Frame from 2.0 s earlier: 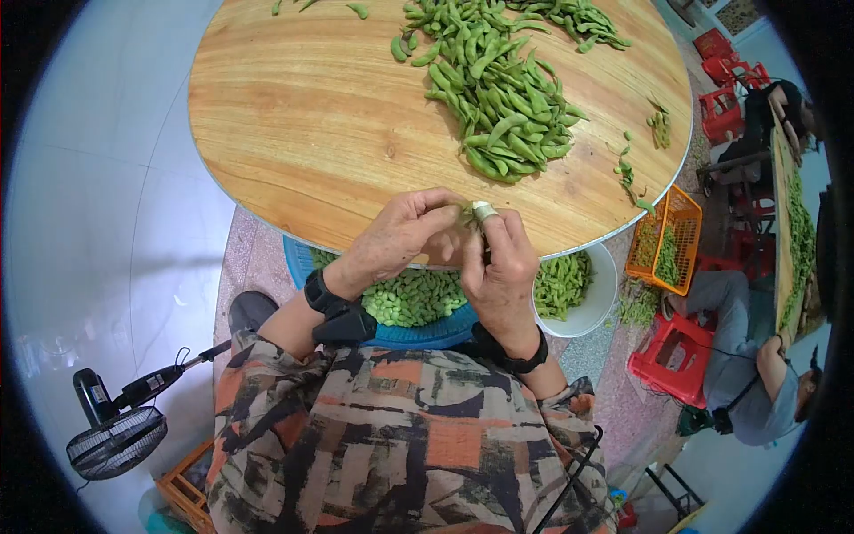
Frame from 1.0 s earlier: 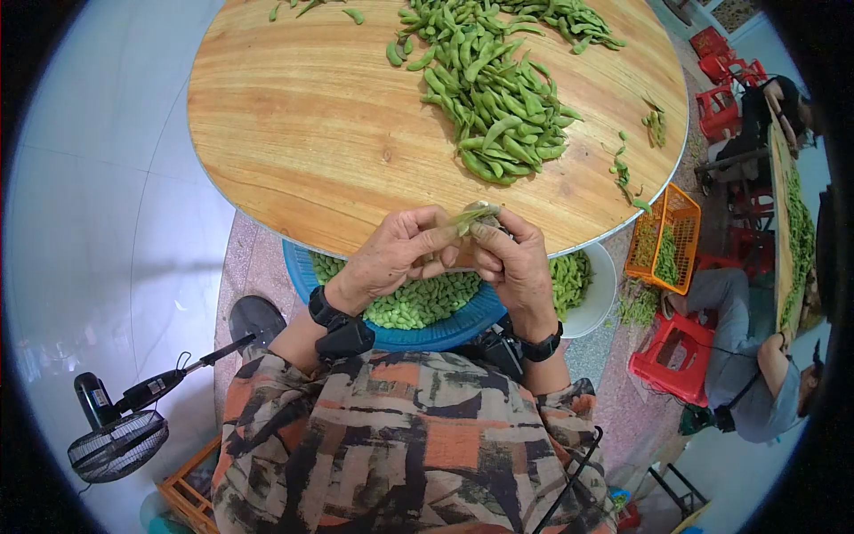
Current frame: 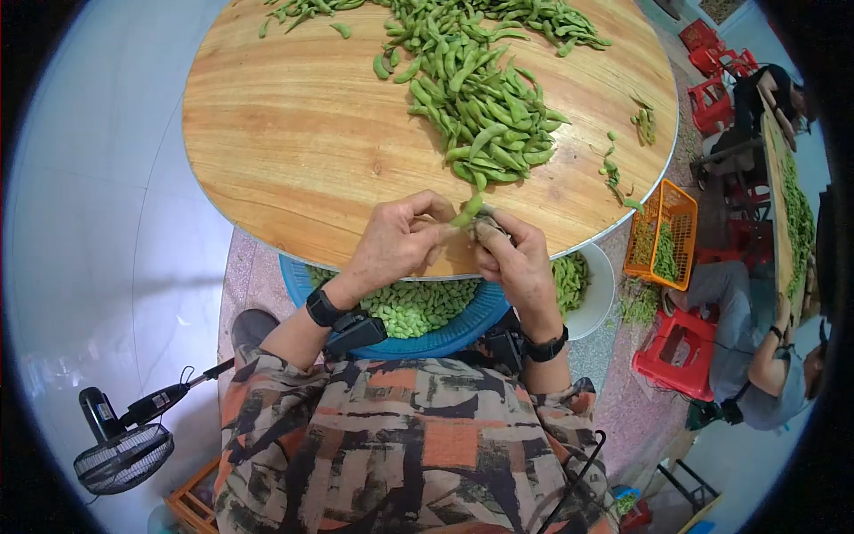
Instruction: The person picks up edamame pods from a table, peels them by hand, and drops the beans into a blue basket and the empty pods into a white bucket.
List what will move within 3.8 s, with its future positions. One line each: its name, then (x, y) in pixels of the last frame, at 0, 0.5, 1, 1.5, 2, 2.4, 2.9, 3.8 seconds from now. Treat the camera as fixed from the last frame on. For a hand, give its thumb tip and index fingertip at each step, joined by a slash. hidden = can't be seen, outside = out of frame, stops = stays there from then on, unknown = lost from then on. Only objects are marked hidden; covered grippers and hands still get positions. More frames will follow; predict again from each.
green edamame pod: (468, 211) (457, 229) (450, 227) (431, 212) (438, 217) (451, 247) (476, 245) hidden
left hand: (451, 232)/(448, 230) (447, 245)/(445, 239) (446, 237)/(440, 235) (425, 214)/(455, 197) (430, 219)/(452, 203) (446, 240)/(457, 254) (442, 263)/(466, 252) (457, 192)/(465, 186)
right hand: (482, 228)/(467, 214) (473, 236)/(457, 232) (468, 242)/(465, 237) (439, 235)/(446, 206) (457, 230)/(462, 207) (468, 232)/(457, 219) (491, 239)/(484, 218) (515, 224)/(508, 203)

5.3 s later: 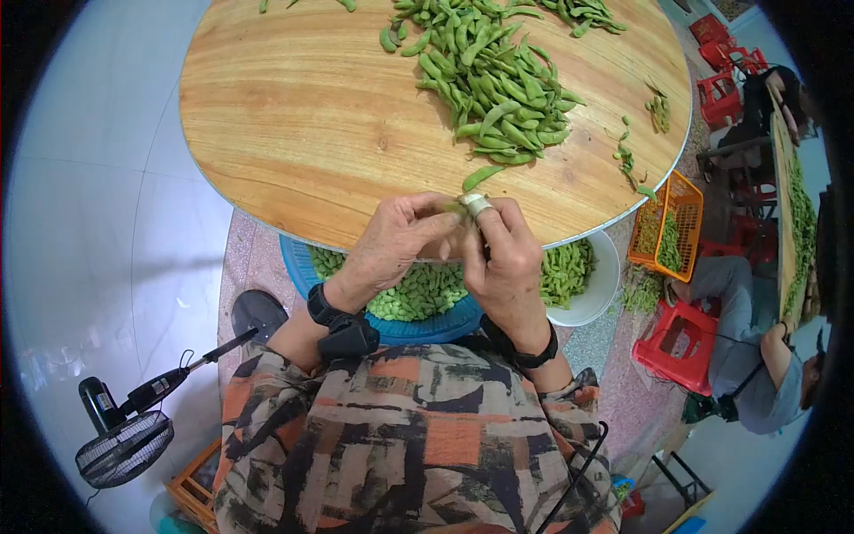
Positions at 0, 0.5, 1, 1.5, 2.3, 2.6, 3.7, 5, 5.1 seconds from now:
green edamame pod: (454, 208) (465, 215) (460, 213) (455, 233) (515, 230) hidden hidden hidden hidden
green edamame pod: (480, 176) (480, 176) (480, 176) (480, 176) (480, 176) (483, 175) (480, 214) (453, 222) (456, 221)
left hand: (455, 214)/(468, 215) (466, 226)/(477, 220) (450, 214)/(458, 215) (445, 216)/(452, 218) (473, 258)/(481, 261) (482, 204)/(478, 189) (460, 222)/(464, 206) (445, 239)/(460, 221) (447, 235)/(461, 211)
right hand: (472, 228)/(470, 200) (490, 222)/(484, 202) (479, 228)/(484, 197) (469, 245)/(466, 222) (542, 244)/(549, 212) (609, 271)/(610, 258) (487, 228)/(471, 224) (465, 243)/(463, 229) (466, 243)/(465, 227)

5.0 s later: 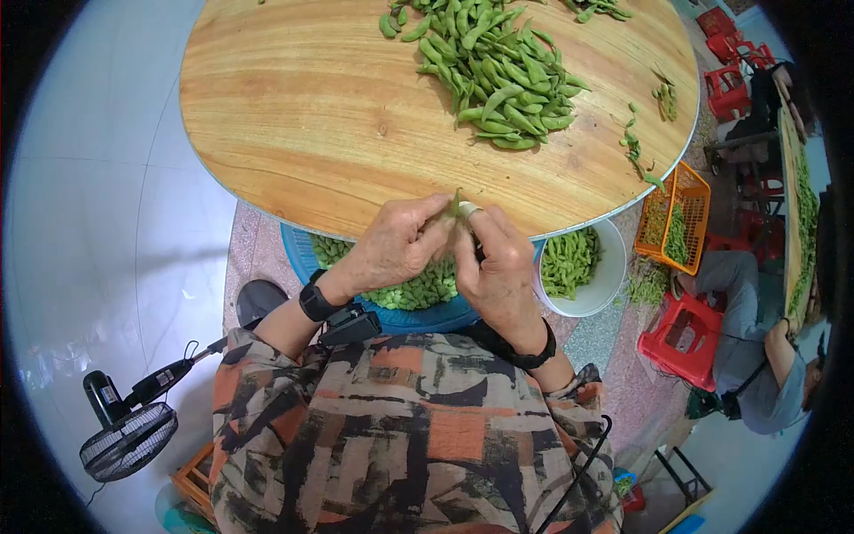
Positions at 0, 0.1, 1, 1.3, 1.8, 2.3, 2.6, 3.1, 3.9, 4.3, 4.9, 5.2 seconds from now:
green edamame pod: hidden hidden hidden (454, 161) (462, 176) (457, 193) (446, 191) (557, 248) hidden hidden hidden hidden
green edamame pod: hidden hidden (464, 131) (464, 131) (464, 131) (464, 131) (464, 131) (464, 131) (477, 171) (471, 201) (473, 203) (461, 193)
left hand: (447, 225)/(462, 207) (449, 221)/(463, 197) (429, 127)/(429, 112) (434, 155)/(441, 158) (445, 188)/(437, 177) (447, 209)/(454, 180) (433, 208)/(443, 181) (445, 236)/(464, 233) (456, 185)/(459, 178) (451, 203)/(456, 207) (452, 203)/(457, 199) (454, 199)/(462, 209)
right hand: (467, 229)/(465, 215) (468, 229)/(467, 212) (552, 235)/(547, 213) (461, 181)/(445, 177) (470, 190)/(451, 191) (468, 216)/(462, 201) (457, 213)/(453, 199) (563, 262)/(556, 248) (490, 182)/(471, 174) (492, 195)/(472, 190) (489, 219)/(485, 208) (469, 221)/(469, 203)

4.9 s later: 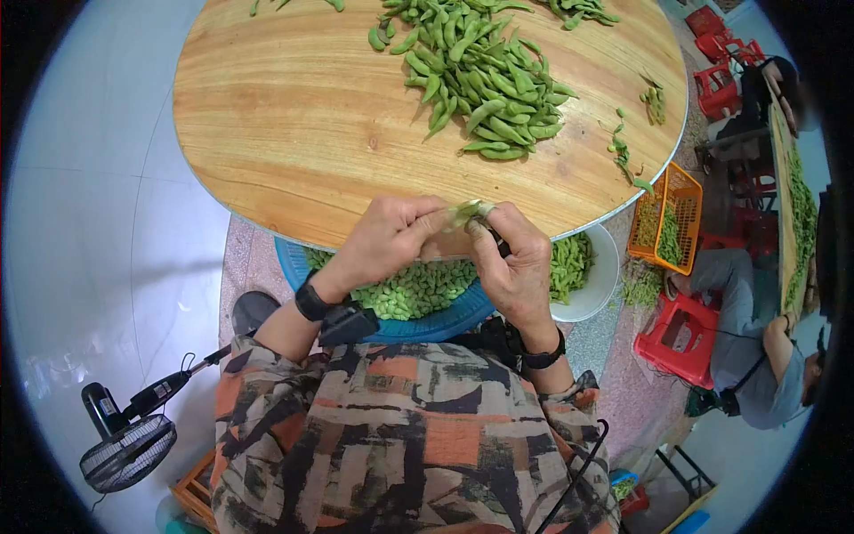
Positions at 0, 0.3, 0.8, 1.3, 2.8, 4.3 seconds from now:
green edamame pod: (463, 214) (451, 205) (446, 208) hidden hidden hidden
green edamame pod: (486, 146) (486, 146) (486, 146) (486, 146) (451, 202) hidden
bunch of green edamame pods: (499, 103) (499, 103) (499, 103) (499, 103) (499, 103) (474, 85)
left hand: (441, 215)/(446, 211) (443, 212)/(451, 220) (434, 209)/(459, 199) (461, 219)/(471, 214) (436, 204)/(439, 208) (521, 123)/(537, 98)
right hand: (478, 230)/(474, 220) (459, 232)/(458, 215) (461, 225)/(461, 208) (601, 285)/(597, 270) (470, 215)/(453, 205) (578, 266)/(576, 251)

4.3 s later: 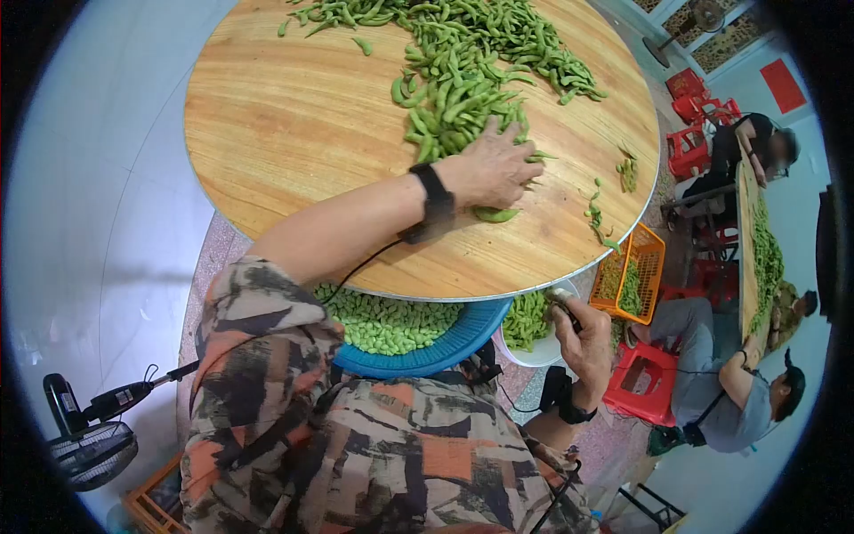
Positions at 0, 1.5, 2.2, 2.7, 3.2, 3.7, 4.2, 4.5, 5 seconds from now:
green edamame pod: (495, 215) (460, 230) (448, 264) (425, 281) (408, 261) (423, 288) (461, 318) (564, 314) (571, 305)
bunch of green edamame pods: (480, 150) (383, 168) stops
left hand: (516, 188)/(531, 167) (443, 248)/(439, 237) (437, 272)/(427, 269) (422, 282)/(421, 282) (414, 284)/(422, 272) (413, 294)/(430, 291) (416, 338)/(429, 328) (445, 255)/(454, 245) (450, 230)/(451, 220)
right hand: (556, 311)/(554, 298) (465, 246)/(452, 228) (462, 275)/(449, 275) (441, 299)/(438, 290) (418, 290)/(419, 286) (442, 289)/(432, 296) (477, 324)/(470, 311) (572, 322)/(566, 320) (580, 308)/(570, 313)

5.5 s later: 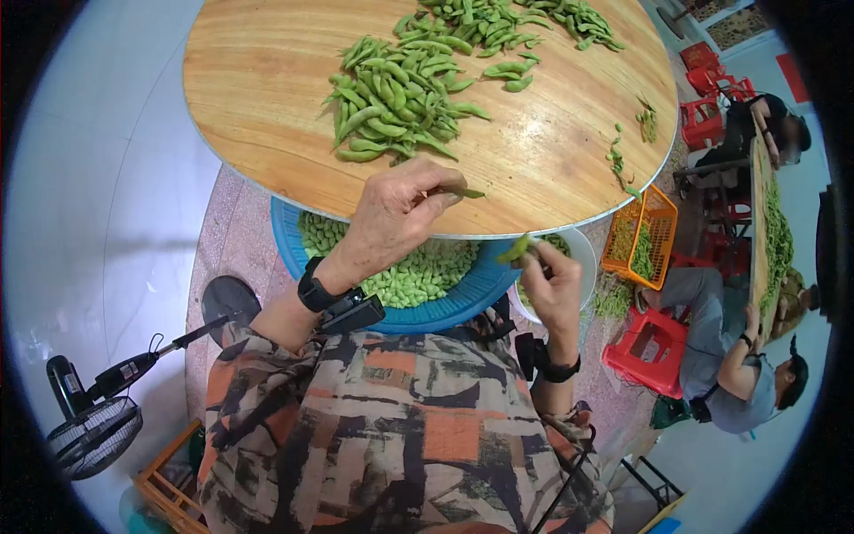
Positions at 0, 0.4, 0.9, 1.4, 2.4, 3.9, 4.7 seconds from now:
green edamame pod: (515, 250) (568, 260) hidden hidden hidden hidden hidden
green edamame pod: (463, 192) (466, 202) (462, 210) (448, 217) (431, 226) hidden hidden
left hand: (449, 197)/(457, 183) (454, 220)/(460, 209) (455, 229)/(452, 220) (435, 231)/(425, 218) (420, 222)/(440, 211) (450, 207)/(450, 194) (453, 211)/(447, 201)
right hand: (525, 255)/(517, 251) (571, 271)/(565, 261) (478, 236)/(461, 226) (457, 224)/(442, 226) (441, 237)/(431, 237) (478, 199)/(462, 190) (474, 209)/(457, 197)

